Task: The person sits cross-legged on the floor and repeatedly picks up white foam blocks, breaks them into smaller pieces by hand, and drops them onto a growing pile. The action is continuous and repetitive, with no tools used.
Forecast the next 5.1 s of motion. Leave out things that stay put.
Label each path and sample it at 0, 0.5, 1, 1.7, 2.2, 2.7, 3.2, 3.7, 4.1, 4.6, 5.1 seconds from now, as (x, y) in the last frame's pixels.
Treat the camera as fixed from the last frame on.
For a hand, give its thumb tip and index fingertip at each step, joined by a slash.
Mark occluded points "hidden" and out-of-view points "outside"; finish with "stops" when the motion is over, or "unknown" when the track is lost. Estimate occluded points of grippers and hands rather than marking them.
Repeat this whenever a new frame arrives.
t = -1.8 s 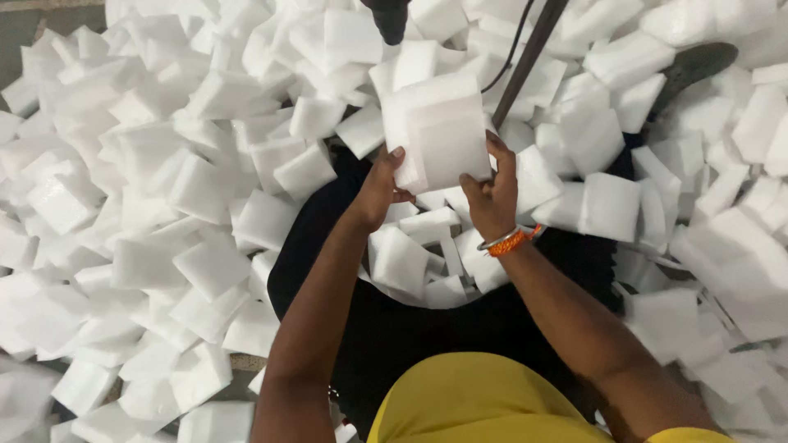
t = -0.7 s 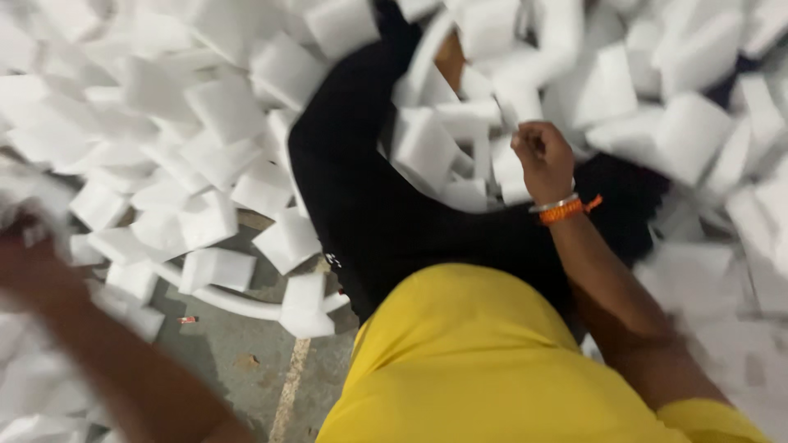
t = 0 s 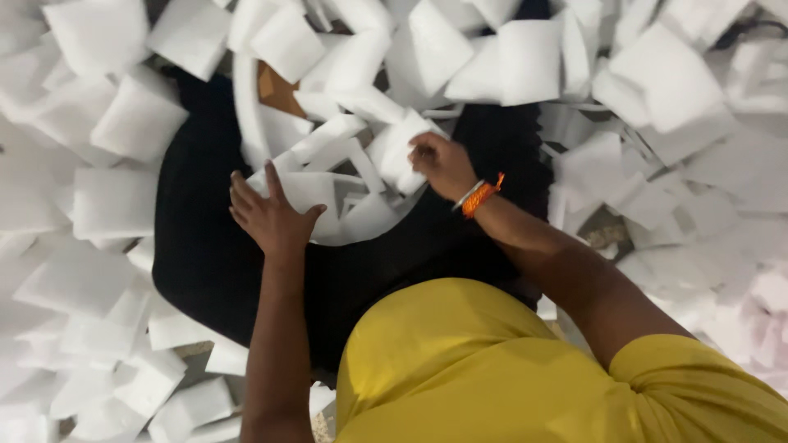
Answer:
white foam block: (302, 202) (309, 180) (310, 180) (298, 205) (280, 146) outside outside outside (231, 75) outside outside
white foam block: (352, 64) (346, 62) (355, 160) (359, 189) (338, 117) outside outside outside (270, 23) outside outside
left hand: (319, 211)/(265, 166) (304, 198)/(254, 165) (312, 205)/(277, 177) (303, 239)/(258, 176) (251, 155)/(260, 129) outside outside outside (269, 137)/(131, 39) (192, 28)/outside outside
right hand: (410, 157)/(411, 147) (346, 93)/(365, 57) (361, 196)/(376, 127) (367, 224)/(364, 154) (350, 117)/(338, 83) outside outside outside outside outside outside

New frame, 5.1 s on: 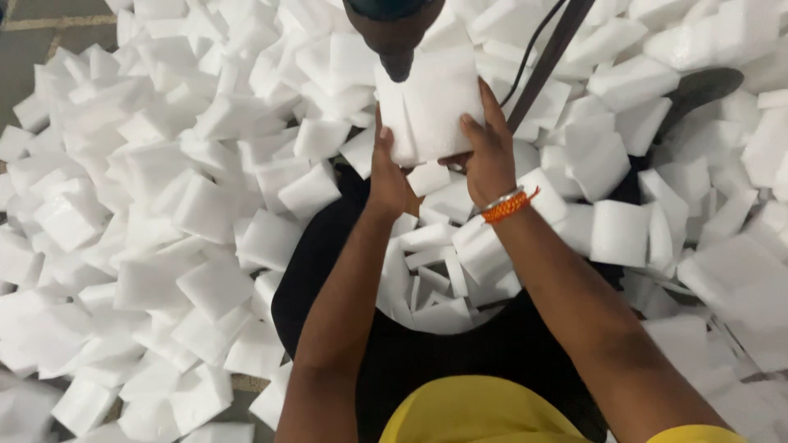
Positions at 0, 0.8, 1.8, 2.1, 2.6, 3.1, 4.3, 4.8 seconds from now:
white foam block: (394, 118) (385, 112) (402, 154) (395, 111) (376, 57) (387, 155) hidden hidden
white foam block: (443, 103) (433, 99) (442, 141) (439, 102) (438, 53) (426, 151) hidden hidden
left hand: (387, 128)/(385, 104) (379, 119)/(374, 91) (398, 160)/(397, 141) (390, 110)/(402, 110) (350, 18)/(395, 38) (378, 155)/(400, 159) (244, 310)/(217, 306) (250, 319)/(230, 313)
right hand: (464, 119)/(474, 79) (452, 112)/(465, 75) (448, 107)/(459, 79) (461, 38)/(454, 41) outside (448, 118)/(440, 102) (477, 260)/(477, 260) (491, 278)/(498, 266)

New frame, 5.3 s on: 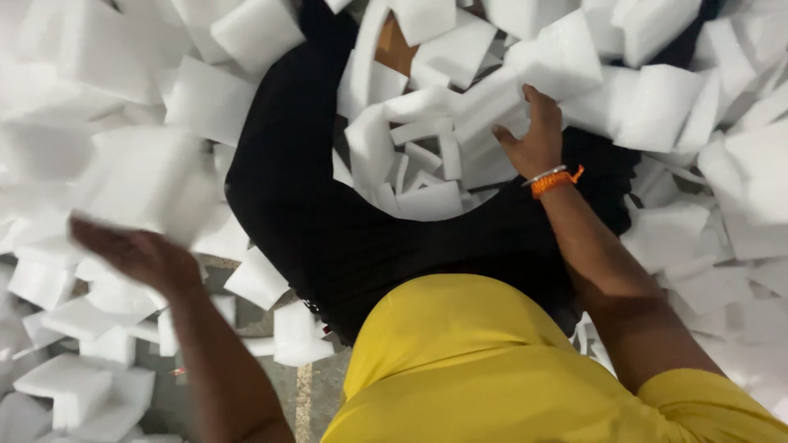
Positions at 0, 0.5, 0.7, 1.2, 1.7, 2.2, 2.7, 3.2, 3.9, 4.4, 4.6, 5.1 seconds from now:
white foam block: (148, 182) (434, 185) (477, 156) (488, 161) (469, 179) (477, 122) outside outside outside outside outside outside
white foam block: (369, 145) (369, 145) (364, 137) (368, 142) (400, 175) (402, 119) outside outside (408, 9) (403, 14) outside outside
left hand: (122, 231)/(90, 222) (424, 189)/(434, 177) (389, 163)/(363, 137) (376, 159)/(327, 126) (420, 203)/(394, 121) (420, 128)/(405, 78) outside outside (425, 10)/outside (434, 44)/outside (449, 17)/outside outside
right hand: (492, 131)/(524, 87) (468, 205)/(451, 177) (481, 190)/(488, 163) (495, 185)/(533, 134) (494, 197)/(520, 137) (511, 136)/(530, 80) outside outside outside (531, 24)/outside outside outside

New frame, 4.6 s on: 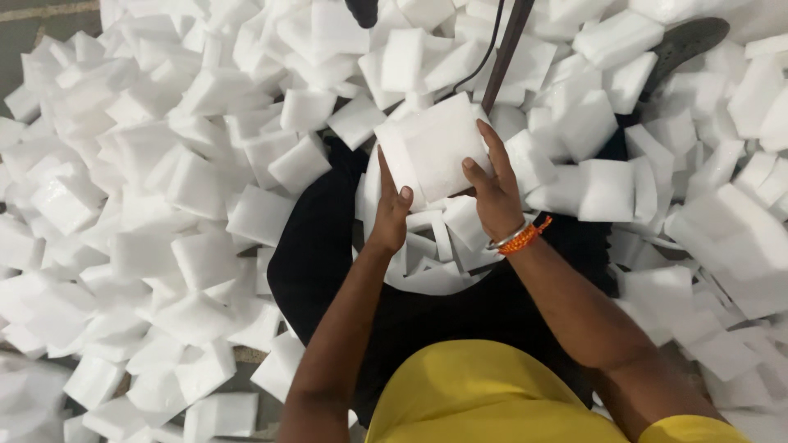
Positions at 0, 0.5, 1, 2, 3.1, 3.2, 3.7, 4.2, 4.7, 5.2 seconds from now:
white foam block: (446, 148) (429, 53) (425, 21) (444, 153) (448, 174) (448, 180) (460, 181) (196, 311) hidden hidden
white foam block: (399, 162) (377, 75) (368, 44) (394, 157) (394, 157) (399, 141) (399, 176) (140, 328) hidden hidden
left hand: (412, 184)/(382, 144) (368, 88)/(384, 83) (352, 46)/(371, 40) (420, 176)/(382, 134) (413, 206)/(390, 171) (414, 208)/(387, 174) (409, 257)/(386, 196) (159, 318)/(157, 332) (166, 319)/(129, 324) (220, 273)/(183, 278)
right hand: (462, 161)/(475, 121) (454, 63)/(461, 23) (443, 26)/outside (453, 179)/(475, 133) (492, 191)/(498, 189) (498, 194)/(499, 191) (502, 204)/(512, 179) (462, 194)/(465, 182) (442, 211)/(444, 203) (469, 240)/(471, 233)

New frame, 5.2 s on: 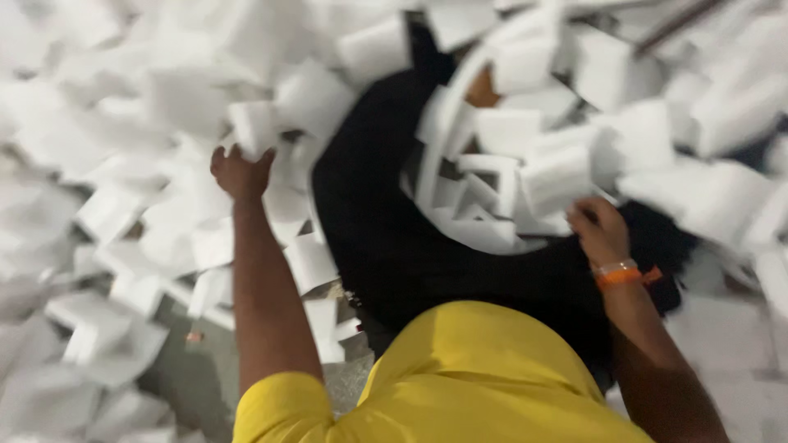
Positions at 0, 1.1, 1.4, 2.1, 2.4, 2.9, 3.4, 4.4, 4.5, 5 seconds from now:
white foam block: (254, 127) (441, 174) (511, 198) (515, 232) (506, 198) (531, 193) (549, 128) outside outside (564, 71)
white foam block: (557, 181) (561, 192) (595, 202) (527, 196) (525, 206) (545, 202) (561, 148) outside outside (569, 69)
left hand: (278, 150)/(237, 142) (410, 183)/(424, 158) (468, 204)/(504, 178) (534, 213)/(496, 170) (532, 214)/(482, 143) (557, 206)/(521, 138) (565, 117)/(549, 93) outside outside (572, 35)/(565, 12)
right hand: (571, 214)/(575, 207) (591, 203)/(607, 175) (684, 209)/(680, 171) (599, 202)/(621, 166) (596, 216)/(628, 172) (625, 214)/(659, 175) (654, 145)/(666, 115) outside outside (663, 60)/(673, 31)

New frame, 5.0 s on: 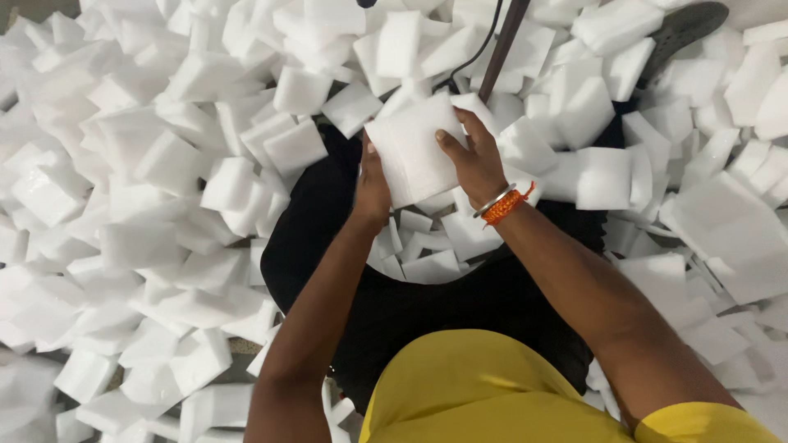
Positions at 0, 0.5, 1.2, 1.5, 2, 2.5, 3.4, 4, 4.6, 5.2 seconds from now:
white foam block: (383, 162) (383, 176) (391, 137) (369, 65) (363, 44) (378, 116) (392, 145) (360, 41) (368, 154) hidden
white foam block: (425, 148) (428, 170) (437, 124) (421, 41) (420, 18) (423, 106) (443, 132) (422, 18) (421, 148) hidden
left hand: (370, 140)/(372, 123) (400, 198)/(368, 156) (384, 144)/(391, 134) (354, 67)/(361, 59) (335, 41)/(345, 18) (368, 124)/(360, 96) (358, 138)/(408, 143) (328, 27)/(376, 33) (351, 168)/(356, 164) outside
right hand: (438, 134)/(441, 112) (462, 151)/(455, 126) (452, 142)/(466, 93) (439, 53)/outside (431, 30)/outside (438, 123)/(450, 75) (464, 157)/(467, 106) (440, 18)/outside (429, 178)/(441, 131) (388, 216)/(388, 199)

